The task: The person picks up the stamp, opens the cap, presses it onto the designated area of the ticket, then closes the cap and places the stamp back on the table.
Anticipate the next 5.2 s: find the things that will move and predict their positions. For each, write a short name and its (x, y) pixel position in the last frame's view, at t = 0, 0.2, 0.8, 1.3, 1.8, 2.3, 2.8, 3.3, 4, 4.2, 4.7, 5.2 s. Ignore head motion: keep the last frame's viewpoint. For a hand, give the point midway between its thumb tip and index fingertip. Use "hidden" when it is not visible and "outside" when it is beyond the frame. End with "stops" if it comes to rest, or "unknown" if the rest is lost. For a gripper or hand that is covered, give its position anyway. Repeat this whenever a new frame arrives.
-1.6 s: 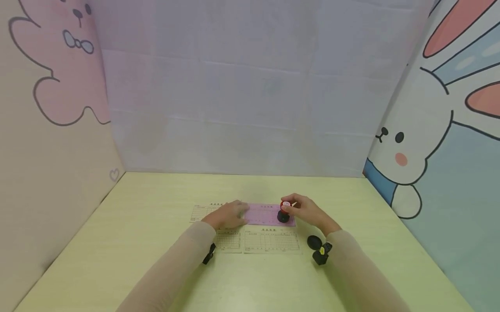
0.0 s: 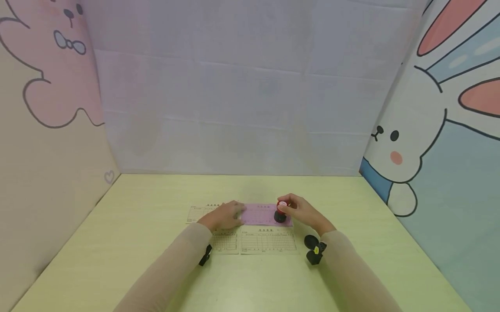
red-handled stamp with black base: (280, 211) (280, 211) (280, 211) (280, 211) (280, 211) (280, 210) (284, 201) (286, 201) (281, 205) (280, 206) (278, 207) (269, 210)
right hand: (278, 205) (278, 205) (278, 204) (277, 204) (277, 204) (277, 202) (282, 193) (285, 192) (281, 196) (279, 198) (277, 199) (268, 202)

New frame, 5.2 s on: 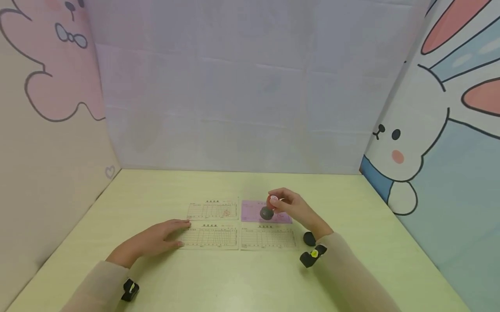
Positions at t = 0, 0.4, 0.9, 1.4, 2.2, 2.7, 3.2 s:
red-handled stamp with black base: (270, 207) (258, 214) (244, 221) (230, 227) (226, 231) stops
right hand: (269, 199) (257, 205) (241, 211) (227, 219) (221, 224) (220, 226) (218, 227)

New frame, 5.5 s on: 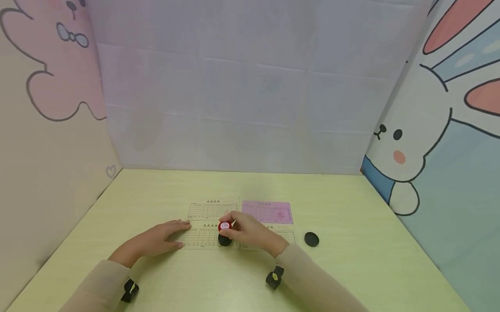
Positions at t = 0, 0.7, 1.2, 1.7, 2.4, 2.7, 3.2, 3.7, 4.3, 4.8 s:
red-handled stamp with black base: (225, 233) (225, 232) (225, 232) (225, 232) (225, 232) (225, 231) (226, 231) (232, 227) (246, 223) (257, 221)
right hand: (218, 229) (218, 229) (218, 229) (219, 229) (219, 227) (219, 227) (220, 226) (227, 219) (241, 216) (252, 215)

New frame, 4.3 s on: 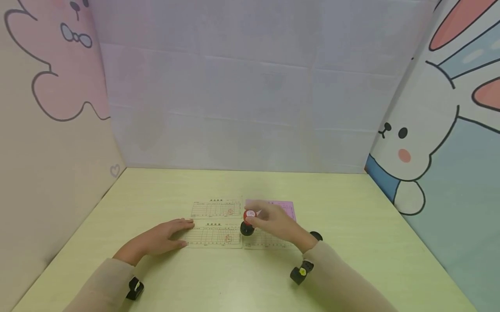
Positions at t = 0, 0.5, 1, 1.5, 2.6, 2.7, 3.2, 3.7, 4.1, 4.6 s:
red-handled stamp with black base: (248, 223) (260, 220) (269, 223) (277, 223) (296, 226) (297, 227) (298, 229) (294, 231) stops
left hand: (190, 234) (190, 231) (201, 224) (223, 225) (246, 236) stops
right hand: (244, 215) (255, 215) (265, 217) (273, 216) (294, 219) (295, 220) (295, 221) (291, 224) stops

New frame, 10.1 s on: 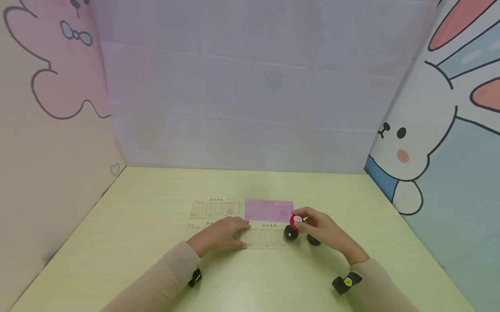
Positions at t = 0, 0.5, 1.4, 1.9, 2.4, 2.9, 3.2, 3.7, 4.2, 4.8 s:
red-handled stamp with black base: (294, 228) (298, 222) (309, 221) (319, 219) (328, 222) (337, 223) stops
round black stamp cap: (314, 240) (314, 240) (314, 240) (314, 240) (314, 240) (314, 240) (314, 240) (316, 237) (315, 235) (313, 229)
left hand: (247, 237) (247, 237) (253, 227) (275, 228) (298, 231) (309, 233) (314, 235) (315, 238) (316, 238) (313, 232)
right hand: (292, 220) (297, 216) (310, 213) (322, 209) (331, 211) (341, 211) (343, 210) (346, 211) (344, 212) (342, 210)

